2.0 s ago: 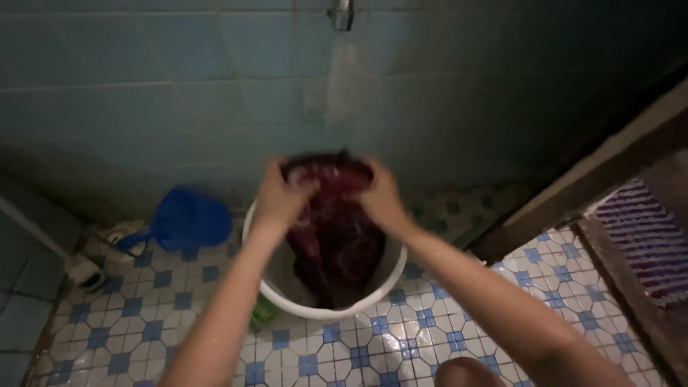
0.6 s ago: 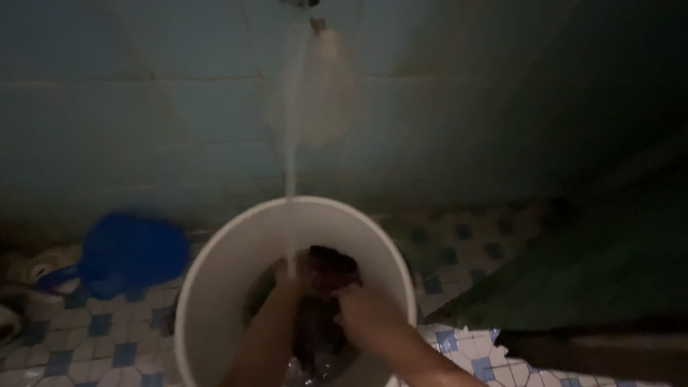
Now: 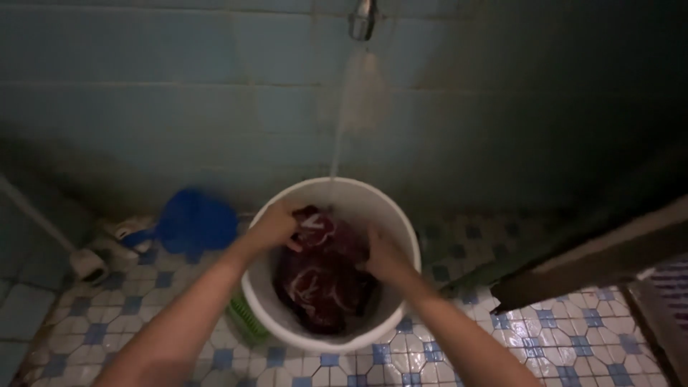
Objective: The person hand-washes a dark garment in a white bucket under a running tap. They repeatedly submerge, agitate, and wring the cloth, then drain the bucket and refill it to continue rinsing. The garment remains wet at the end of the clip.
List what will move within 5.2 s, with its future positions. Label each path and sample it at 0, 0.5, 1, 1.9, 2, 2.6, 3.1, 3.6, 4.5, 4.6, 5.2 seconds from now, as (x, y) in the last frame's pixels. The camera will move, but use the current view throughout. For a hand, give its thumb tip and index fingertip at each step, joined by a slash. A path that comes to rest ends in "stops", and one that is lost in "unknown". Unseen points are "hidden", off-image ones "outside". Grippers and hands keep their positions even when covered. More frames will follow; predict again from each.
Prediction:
dark maroon garment: (325, 269) (314, 265) (326, 275) (335, 307) (336, 307) (328, 292) (340, 316) (332, 315) (341, 308) (340, 302) (331, 296)
left hand: (301, 233)/(311, 213) (286, 211)/(305, 186) (302, 233)/(318, 208) (349, 282)/(336, 279) (350, 279)/(339, 271) (284, 249)/(292, 243) (288, 259)/(287, 260) (279, 242)/(278, 248) (285, 242)/(284, 247) (286, 242)/(285, 247) (289, 247)/(285, 252)
right hand: (358, 265)/(366, 222) (337, 247)/(320, 261) (335, 263)/(327, 265) (329, 260)/(334, 276) (335, 261)/(340, 272) (315, 316)/(311, 267) (317, 278)/(311, 257) (314, 274)/(311, 259) (300, 311)/(313, 266) (297, 300)/(303, 265) (338, 236)/(338, 239)

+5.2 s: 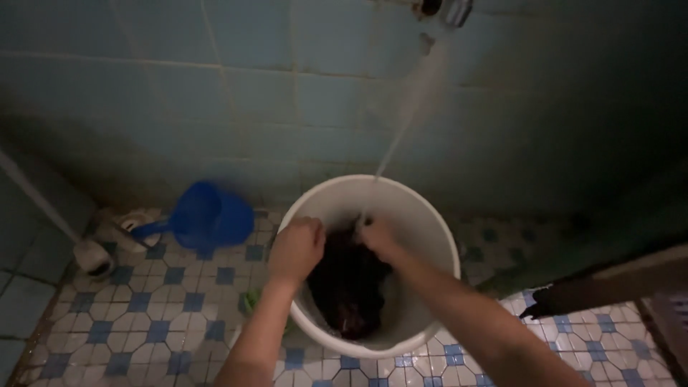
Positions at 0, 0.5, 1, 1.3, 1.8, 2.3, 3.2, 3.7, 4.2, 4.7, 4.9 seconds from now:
dark maroon garment: (348, 282) (353, 280) (351, 304) (354, 307) (348, 286) (379, 219) (417, 178) (388, 229) (382, 253) (368, 216) (366, 223)
left hand: (321, 229)/(316, 234) (325, 234)/(322, 229) (323, 236)/(320, 238) (325, 238)/(321, 238) (325, 247)/(326, 238) (405, 279)/(344, 201) (420, 232)/(359, 201) (381, 227)/(355, 209) (338, 254)/(335, 244) (328, 228)/(312, 220) (309, 179)/(315, 189)
right hand: (357, 224)/(356, 227) (372, 228)/(378, 215) (340, 283)/(335, 257) (340, 286)/(330, 264) (364, 255)/(362, 239) (388, 225)/(409, 203) (451, 167)/(481, 171) (454, 256)/(457, 259) (434, 228)/(399, 241) (444, 181)/(417, 208) (419, 180)/(406, 195)

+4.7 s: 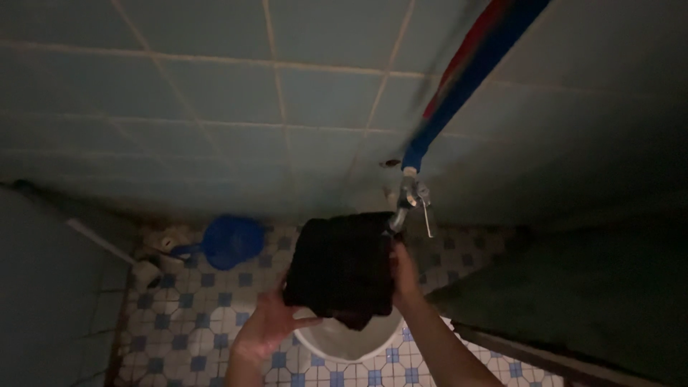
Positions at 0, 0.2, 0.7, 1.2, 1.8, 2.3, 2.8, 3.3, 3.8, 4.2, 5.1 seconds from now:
dark maroon garment: (342, 269) (337, 287) (310, 300) outside outside outside outside outside outside outside (256, 350)
metal tap handle: (426, 213) (426, 213) (426, 213) (426, 213) (426, 213) (426, 213) (426, 213) (426, 213) (426, 213) (426, 213) (381, 218)
left hand: (312, 296)/(304, 272) (299, 279)/(305, 256) (271, 286)/(259, 272) outside outside outside outside outside outside outside (269, 356)/(243, 339)
right hand: (397, 241)/(381, 247) (374, 255)/(369, 253) (340, 256)/(323, 259) (245, 348)/(235, 354) (177, 384)/outside outside (206, 367)/(220, 344) outside outside outside (373, 192)/(389, 205)

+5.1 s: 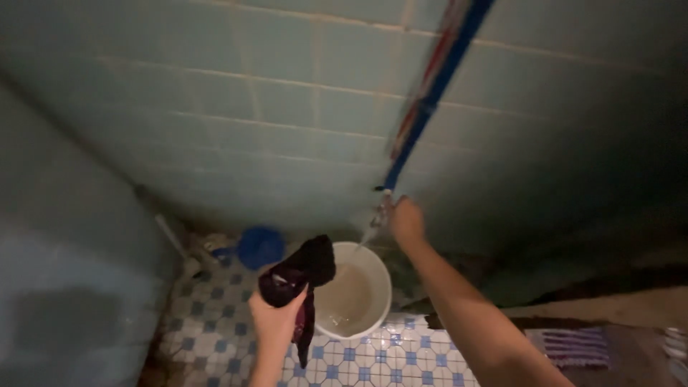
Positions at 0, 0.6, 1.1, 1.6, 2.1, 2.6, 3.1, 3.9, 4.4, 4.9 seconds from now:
dark maroon garment: (298, 282) (306, 278) (242, 303) (210, 353) (198, 349) (190, 341) (157, 331) (183, 300) (184, 305) (174, 300)
metal tap handle: (390, 213) (387, 208) (379, 220) stops
left hand: (306, 285)/(289, 275) (316, 282)/(302, 276) (275, 303)/(221, 275) outside/(162, 294) (245, 335)/(223, 316) (236, 332)/(216, 321) (186, 349)/(186, 308) outside/(166, 309) outside/(182, 320) (232, 381)/(197, 332)
right hand: (385, 197)/(397, 209) (370, 202)/(387, 200) (212, 359)/(230, 276) (192, 333)/(187, 284) (114, 341)/(125, 312) (128, 331)/(152, 295) outside/(171, 350) outside/(166, 358) outside/(155, 350) outside/(140, 346)

